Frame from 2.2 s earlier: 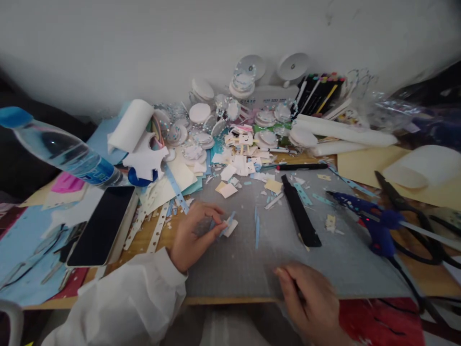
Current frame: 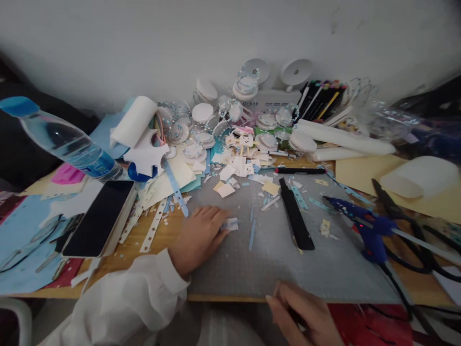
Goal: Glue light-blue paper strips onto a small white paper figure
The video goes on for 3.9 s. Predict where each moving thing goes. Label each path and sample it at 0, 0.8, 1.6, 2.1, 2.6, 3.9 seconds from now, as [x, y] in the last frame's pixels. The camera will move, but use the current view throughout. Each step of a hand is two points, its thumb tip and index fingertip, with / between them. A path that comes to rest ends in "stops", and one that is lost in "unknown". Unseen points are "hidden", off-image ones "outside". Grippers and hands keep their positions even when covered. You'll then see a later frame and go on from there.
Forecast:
blue hot glue gun: [367, 226] [367, 226] [367, 226] [367, 226] [394, 220] [294, 249]
short light-blue paper strip: [210, 234] [210, 234] [205, 231] [201, 229] [215, 229] [224, 234]
left hand: [230, 229]/[233, 218] [247, 334]/[263, 290] [197, 230]/[200, 232] [200, 237]/[200, 235] [214, 236]/[214, 231] [222, 239]/[224, 233]
right hand: [270, 297]/[284, 328] [268, 297]/[245, 266] unknown

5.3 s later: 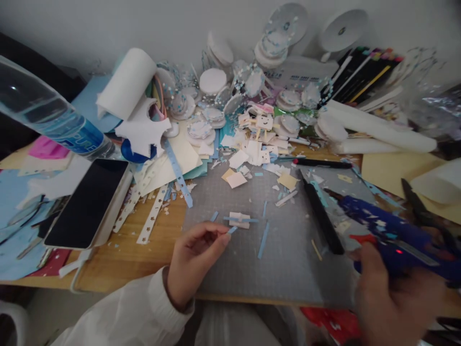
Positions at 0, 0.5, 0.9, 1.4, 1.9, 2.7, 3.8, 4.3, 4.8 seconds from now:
short light-blue paper strip: [233, 230] [233, 234] [235, 229] [238, 225] [235, 221] [236, 221] [232, 232] stops
left hand: [229, 237]/[229, 235] [224, 241]/[229, 240] [227, 237]/[238, 233] [230, 234]/[239, 229] [231, 233]/[238, 227] [228, 241]/[241, 225] unknown
right hand: [353, 245]/[366, 242] [372, 255]/[387, 252] unknown

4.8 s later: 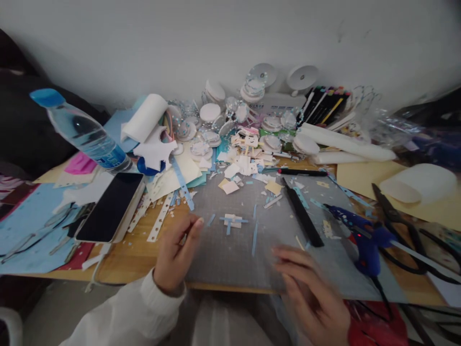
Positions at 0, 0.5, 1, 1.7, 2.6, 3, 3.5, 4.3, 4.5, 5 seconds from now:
blue hot glue gun: [364, 234] [364, 234] [362, 234] [365, 217] [338, 221] [323, 223] [302, 245] [298, 243] stops
short light-blue paper strip: [211, 220] [211, 220] hidden hidden [217, 206] [218, 219] [226, 223] stops
left hand: [201, 223]/[201, 237] [214, 221]/[214, 216] [206, 220]/[211, 222] [204, 218]/[214, 212] [213, 205]/[211, 205] [213, 211]/[210, 215] [219, 215]/[214, 215] stops
right hand: [287, 276]/[277, 271] [351, 283]/[347, 284] [346, 246]/[359, 249] [353, 231]/[355, 223] unknown

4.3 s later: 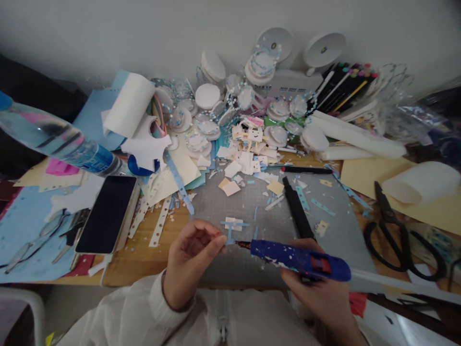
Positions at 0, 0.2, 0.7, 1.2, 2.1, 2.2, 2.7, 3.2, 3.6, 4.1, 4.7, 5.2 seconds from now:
small white paper figure: [234, 224] [234, 224] [234, 224] [234, 224] [234, 224] [234, 224] [234, 224] [235, 224] [236, 227] [240, 246] [241, 251] [243, 253]
blue hot glue gun: [301, 261] [303, 260] [303, 260] [348, 254] [367, 243] stops
short light-blue paper strip: [230, 234] [230, 234] [230, 234] [230, 234] [230, 234] [230, 234] [230, 234] [230, 235] [231, 240] [244, 272] [247, 279] [247, 283]
short light-blue paper strip: [230, 242] [231, 242] [232, 242] [225, 233] [235, 229] [239, 233] [256, 269] [264, 240] [260, 239] [255, 256] [257, 262] [257, 264]
left hand: [224, 237]/[218, 236] [225, 237]/[218, 237] [225, 238]/[219, 239] [220, 230]/[211, 231] [232, 232]/[225, 229] [236, 238]/[230, 233] [250, 267]/[244, 254] [233, 223]/[235, 213] [236, 228]/[232, 230] [242, 253]/[238, 235] [244, 264]/[240, 245] [244, 265]/[240, 247]
right hand: [288, 265]/[287, 253] [288, 263]/[288, 253] [287, 264]/[287, 254] [317, 246]/[326, 249] [321, 301]/[308, 299] [296, 287]/[287, 287] [252, 271]/[249, 269] [261, 244]/[262, 246] [261, 244]/[264, 246] [259, 261]/[271, 265] [262, 268]/[274, 270] [263, 263]/[262, 259]

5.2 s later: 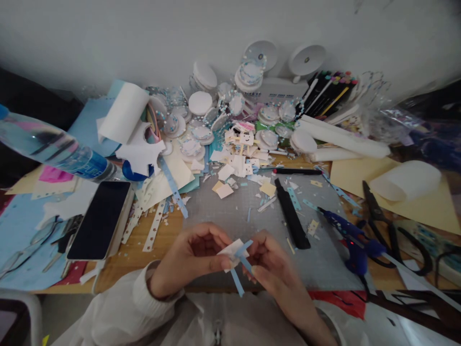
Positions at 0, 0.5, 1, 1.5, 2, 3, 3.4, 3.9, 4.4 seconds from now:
small white paper figure: [234, 254] [235, 253] [236, 252] [224, 232] [225, 235] [233, 226] [233, 226] [233, 226] [238, 216]
short light-blue paper strip: [238, 283] [240, 282] [243, 279] [221, 250] [225, 252] [232, 255] hidden hidden hidden
short light-blue paper strip: [246, 263] [240, 255] [235, 248] [231, 242] hidden hidden hidden hidden hidden
left hand: [233, 265]/[230, 247] [237, 266]/[236, 250] [239, 267]/[240, 248] [224, 235]/[227, 228] [220, 240]/[228, 224] [237, 225]/[241, 218] [234, 234]/[233, 216] [232, 221]/[232, 211] [235, 227]/[237, 211]
right hand: [250, 262]/[252, 259] [242, 257]/[243, 260] [242, 251]/[247, 261] [293, 248]/[282, 249] [280, 252]/[274, 247] [245, 221]/[245, 224] [265, 188]/[263, 188] [256, 202]/[245, 198] [247, 209]/[244, 212]

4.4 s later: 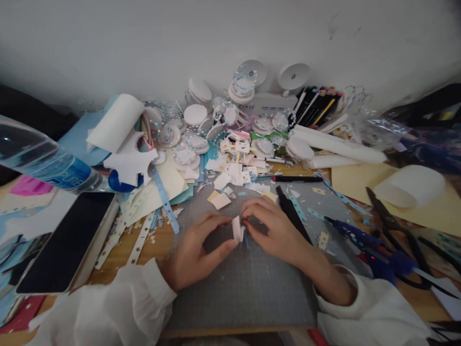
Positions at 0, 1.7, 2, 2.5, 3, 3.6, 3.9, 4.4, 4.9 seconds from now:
small white paper figure: [237, 229] [77, 233] [222, 241] [225, 251] [229, 262] [231, 271] [232, 269] [229, 268] [228, 264]
short light-blue paper strip: hidden hidden [220, 267] [219, 279] [215, 292] [218, 291] [221, 289] [215, 289] [216, 284]
short light-blue paper strip: hidden hidden [230, 254] [227, 274] [224, 285] [228, 287] [230, 284] [227, 285] [226, 279]
thin light-blue paper strip: [250, 226] [250, 226] [250, 226] [237, 221] [231, 251] [233, 251] [232, 248] [230, 246] [227, 245]
long light-blue paper strip: [247, 240] [284, 218] [283, 217] stops
left hand: [234, 242]/[236, 222] [124, 217]/[140, 215] [230, 253]/[236, 245] [234, 265]/[239, 255] [236, 272]/[239, 271] [236, 259]/[236, 279] [236, 257]/[235, 278] [231, 253]/[240, 275] [231, 251]/[230, 275]
right hand: [248, 220]/[244, 223] [290, 186]/[287, 178] [249, 218]/[246, 214] [243, 224]/[244, 226] [239, 245]/[236, 250] [239, 242]/[235, 245] [234, 245]/[234, 240] [254, 211]/[246, 211] [234, 243]/[234, 244]

